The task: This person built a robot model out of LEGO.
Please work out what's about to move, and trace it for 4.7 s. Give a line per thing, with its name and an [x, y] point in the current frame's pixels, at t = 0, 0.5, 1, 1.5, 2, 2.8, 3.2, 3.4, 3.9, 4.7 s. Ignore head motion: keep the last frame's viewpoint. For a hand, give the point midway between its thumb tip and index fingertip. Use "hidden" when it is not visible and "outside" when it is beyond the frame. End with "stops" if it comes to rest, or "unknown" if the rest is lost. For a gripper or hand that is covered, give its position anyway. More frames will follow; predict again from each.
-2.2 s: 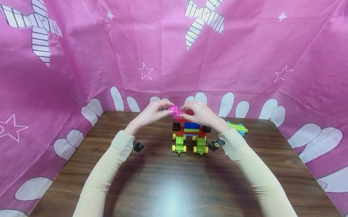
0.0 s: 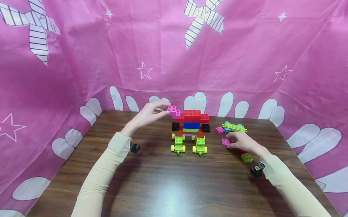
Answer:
pink square LEGO brick: [226, 142] [225, 142] [226, 134] [225, 121] [219, 113] [212, 113] [210, 114] stops
right hand: [231, 143] [230, 144] [232, 135] [230, 122] [225, 115] [217, 114] [215, 115] stops

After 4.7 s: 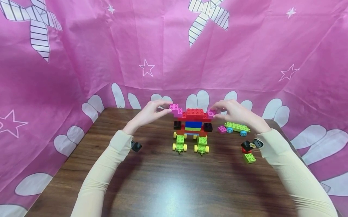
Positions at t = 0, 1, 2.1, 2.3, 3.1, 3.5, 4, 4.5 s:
right hand: [216, 115] [218, 114] [223, 111] [228, 110] [225, 130] [225, 132] [226, 134] [225, 136]

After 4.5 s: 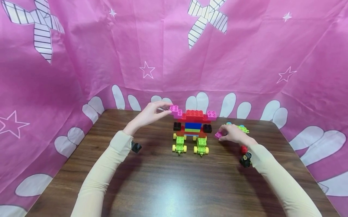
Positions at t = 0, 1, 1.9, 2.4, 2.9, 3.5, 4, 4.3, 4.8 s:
pink square LEGO brick: [219, 135] [220, 136] [228, 127] [228, 118] [226, 112] [224, 109] [220, 109] [219, 110] [217, 112]
left hand: [175, 109] [175, 110] [175, 110] [176, 109] [191, 105] [212, 108] [215, 113] stops
right hand: [224, 137] [225, 138] [233, 128] [235, 119] [233, 114] [230, 110] [226, 110] [225, 111] [223, 112]

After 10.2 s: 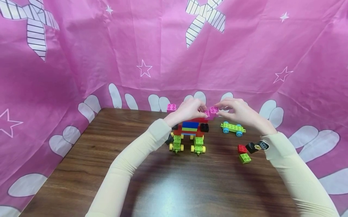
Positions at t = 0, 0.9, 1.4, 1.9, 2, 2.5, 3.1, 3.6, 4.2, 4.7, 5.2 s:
red square LEGO brick: [242, 149] [242, 149] [242, 149] [242, 149] [242, 149] [242, 147] [242, 146] [242, 146] [242, 145] [243, 142] [241, 135]
left hand: [212, 114] [212, 114] [212, 114] [212, 114] [212, 114] [212, 114] [212, 114] [211, 114] [197, 110] [184, 107] [177, 109]
right hand: [220, 111] [224, 111] [237, 123] [248, 144] [249, 146] [247, 146] [247, 147] [247, 147] [248, 146] [249, 143] [248, 136]

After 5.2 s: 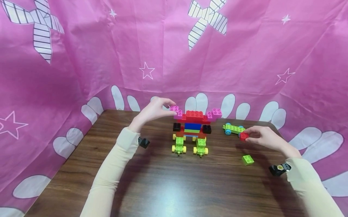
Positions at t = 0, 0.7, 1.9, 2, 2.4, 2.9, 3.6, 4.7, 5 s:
red square LEGO brick: [244, 136] [243, 119] [228, 101] [225, 101] [212, 102] [200, 106] [195, 110] stops
right hand: [251, 137] [250, 121] [234, 102] [231, 102] [218, 101] [205, 106] [200, 111] stops

